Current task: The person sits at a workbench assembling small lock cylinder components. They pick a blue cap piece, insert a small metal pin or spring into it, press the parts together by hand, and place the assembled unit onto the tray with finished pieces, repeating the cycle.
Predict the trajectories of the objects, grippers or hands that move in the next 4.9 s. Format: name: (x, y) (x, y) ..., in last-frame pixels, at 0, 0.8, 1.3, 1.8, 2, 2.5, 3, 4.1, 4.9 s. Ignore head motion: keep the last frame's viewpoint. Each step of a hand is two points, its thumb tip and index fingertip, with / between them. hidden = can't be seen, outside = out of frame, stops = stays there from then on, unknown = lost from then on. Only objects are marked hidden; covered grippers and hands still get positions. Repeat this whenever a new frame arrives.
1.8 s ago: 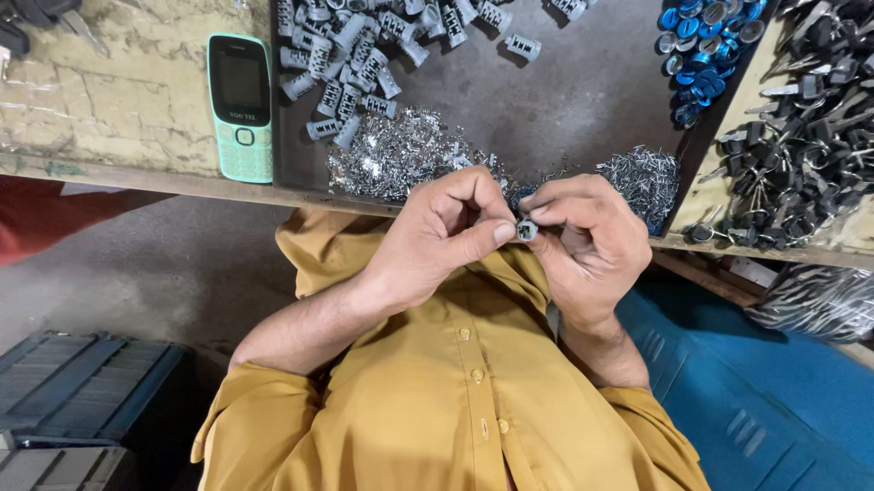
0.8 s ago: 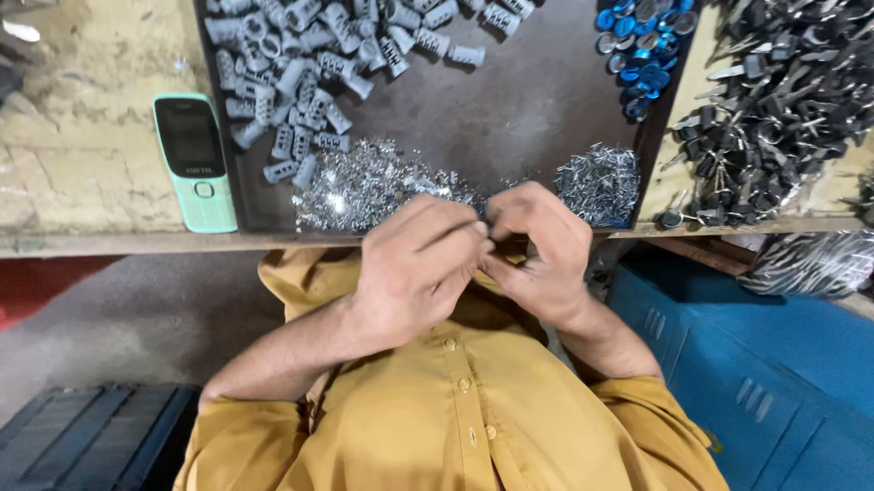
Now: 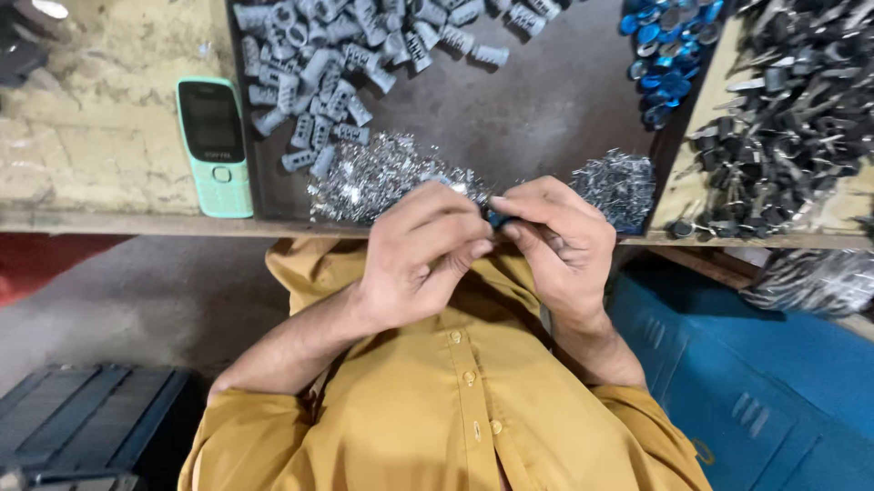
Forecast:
blue cap: (497, 215) (495, 233) (489, 223) (483, 213) (485, 213) (494, 231) hidden (477, 242) (481, 253)
pair of black-headed keys: hidden hidden hidden (717, 140) (855, 181) (538, 237) (525, 249) (559, 262) (521, 260)
left hand: (485, 247)/(478, 234) (488, 241)/(477, 234) (485, 251)/(498, 226) (482, 217)/(476, 199) (480, 213)/(477, 199) (499, 235)/(499, 213) (486, 251)/(505, 227) (466, 244)/(481, 229) (471, 256)/(485, 242)
right hand: (512, 224)/(502, 200) (507, 235)/(507, 220) (458, 259)/(489, 233) (709, 128)/(725, 123) (814, 176)/(837, 190) (539, 235)/(560, 225) (521, 247)/(539, 244) (524, 258)/(524, 227) (517, 256)/(530, 212)

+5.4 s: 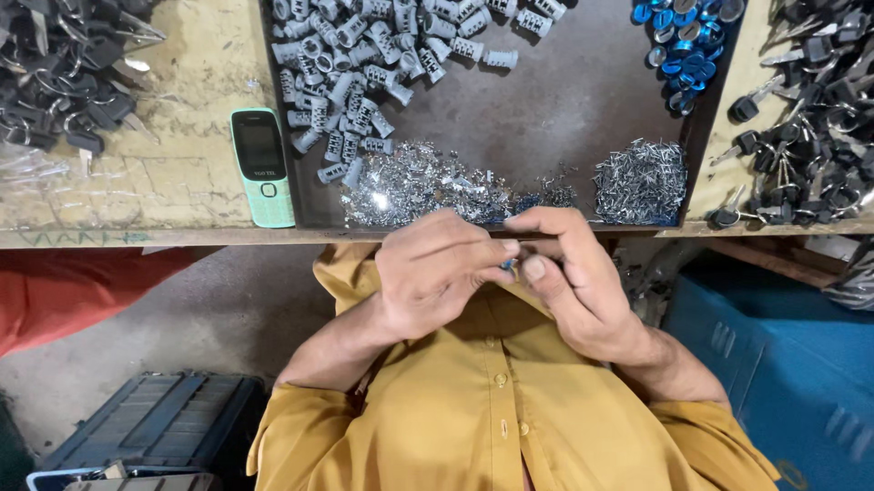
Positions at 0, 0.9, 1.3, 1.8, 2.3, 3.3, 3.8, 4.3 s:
grey lock cylinder: (510, 189) (545, 86) stops
blue cap: (508, 265) (560, 77) stops
pair of black-headed keys: (529, 258) (594, 65) stops
tiny metal shutter piece: hidden hidden hidden (507, 255) (516, 271) (535, 235) (543, 239) hidden
left hand: (499, 266)/(508, 248) (424, 191)/(414, 181) (421, 196)/(410, 188) (499, 260)/(501, 252) (502, 273)/(496, 264) (521, 234)/(517, 234) (529, 242)/(523, 239) (533, 244)/(529, 247)
right hand: (529, 259)/(516, 220) (521, 170)/(504, 164) (530, 173)/(512, 171) (505, 252)/(515, 247) (522, 261)/(535, 244) (545, 232)/(548, 227) (548, 240)/(553, 231) (600, 217)/(621, 182)

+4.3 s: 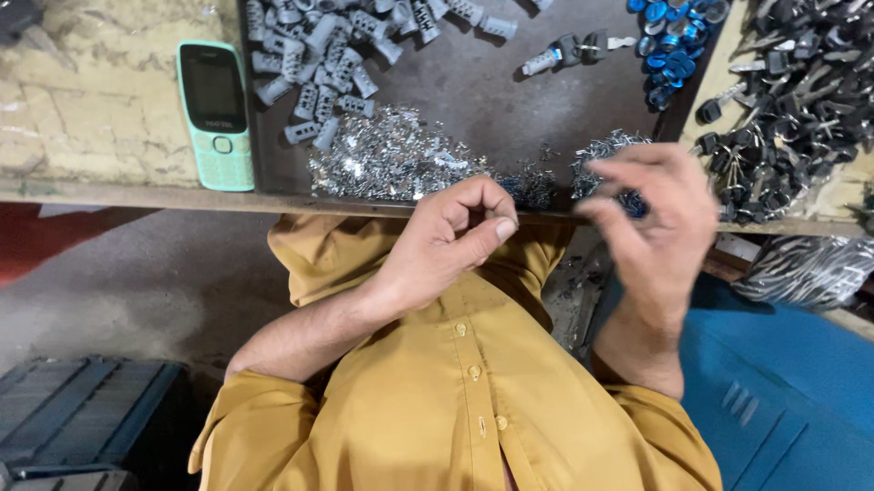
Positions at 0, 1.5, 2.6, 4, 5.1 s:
grey lock cylinder: hidden hidden hidden (500, 217) (464, 206)
tiny metal shutter piece: hidden (522, 217) (475, 197) hidden hidden
left hand: (509, 227)/(503, 231) (509, 211)/(511, 218) (471, 200)/(462, 207) (485, 219)/(469, 216) (459, 200)/(455, 196)
right hand: (573, 205)/(596, 171) (520, 216)/(541, 210) (488, 71)/(499, 32) (503, 209)/(499, 194) (545, 122)/(555, 109)

